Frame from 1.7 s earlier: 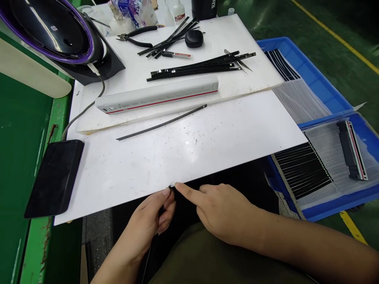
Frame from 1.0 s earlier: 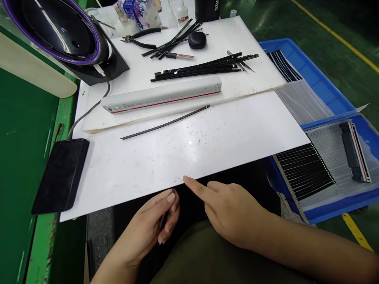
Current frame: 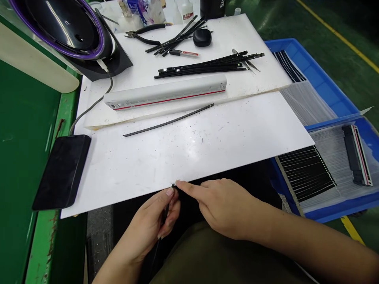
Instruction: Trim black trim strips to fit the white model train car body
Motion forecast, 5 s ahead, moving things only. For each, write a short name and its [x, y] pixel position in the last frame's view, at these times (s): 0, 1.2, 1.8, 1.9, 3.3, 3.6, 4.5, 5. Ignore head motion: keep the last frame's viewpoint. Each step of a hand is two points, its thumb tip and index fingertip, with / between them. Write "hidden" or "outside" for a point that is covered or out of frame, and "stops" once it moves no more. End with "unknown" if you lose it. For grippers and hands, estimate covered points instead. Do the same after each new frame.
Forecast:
right hand: [201, 198]/[178, 182] [203, 198]/[178, 182] [207, 197]/[181, 180] [206, 198]/[180, 181] [204, 204]/[180, 183] [205, 209]/[180, 185] [206, 199]/[179, 183] [206, 198]/[179, 183]

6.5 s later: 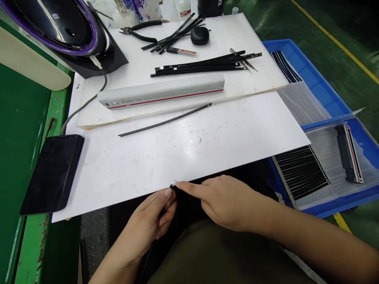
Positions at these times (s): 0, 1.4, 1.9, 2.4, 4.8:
right hand: [205, 199]/[177, 184] [203, 206]/[177, 185] [202, 206]/[178, 183] [202, 212]/[177, 186] [224, 142]/[209, 134]

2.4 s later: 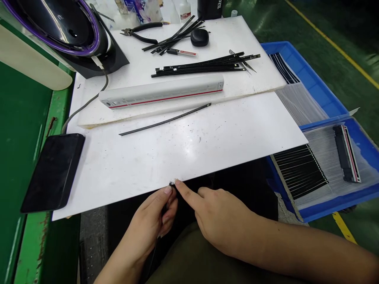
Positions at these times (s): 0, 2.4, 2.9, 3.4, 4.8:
black trim strip: [154, 252] hidden hidden hidden [186, 209]
blue utility knife: hidden [214, 135] [214, 134] [222, 138] [226, 141]
right hand: [202, 210]/[177, 184] [223, 141]/[208, 133] [225, 140]/[209, 134] [237, 138]/[219, 132] [199, 168]/[195, 170]

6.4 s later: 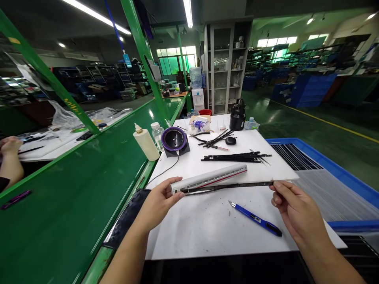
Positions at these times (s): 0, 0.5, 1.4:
black trim strip: [228, 186] [226, 183] [216, 181]
right hand: [274, 182]/[273, 184] [270, 178]/[269, 179] [259, 170]/[259, 170]

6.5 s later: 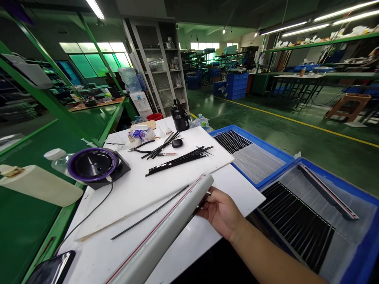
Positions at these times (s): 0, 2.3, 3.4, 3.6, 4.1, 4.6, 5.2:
white model train car body: [167, 233] [154, 188] stops
blue utility knife: hidden [205, 219] [212, 282] outside outside [193, 281] [199, 273]
right hand: [206, 201]/[201, 192] [172, 249]/[167, 257] outside/[209, 275] outside/[215, 278] outside/[186, 277] outside/[182, 276] outside/[184, 277]

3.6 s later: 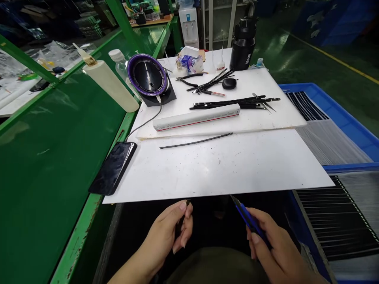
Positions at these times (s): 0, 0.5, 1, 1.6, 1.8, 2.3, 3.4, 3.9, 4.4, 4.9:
black trim strip: [180, 225] [177, 257] [182, 254] [205, 197] [205, 197] [205, 197] [186, 241] [182, 244] [182, 246] [183, 248]
blue utility knife: [250, 222] [220, 205] [225, 203] [230, 201] [231, 201] [234, 205] hidden hidden hidden [230, 200]
left hand: [188, 200]/[191, 219] [202, 195]/[203, 212] [206, 195]/[205, 213] [207, 196]/[204, 216] [207, 195]/[203, 218] [207, 194]/[206, 213] [200, 196]/[203, 211] [202, 196]/[201, 213] stops
right hand: [248, 227]/[237, 209] [231, 218]/[213, 196] [232, 215]/[209, 194] [234, 216]/[210, 195] [234, 217]/[210, 195] [232, 219]/[211, 196] [238, 215]/[216, 191] [232, 214]/[210, 192] stops

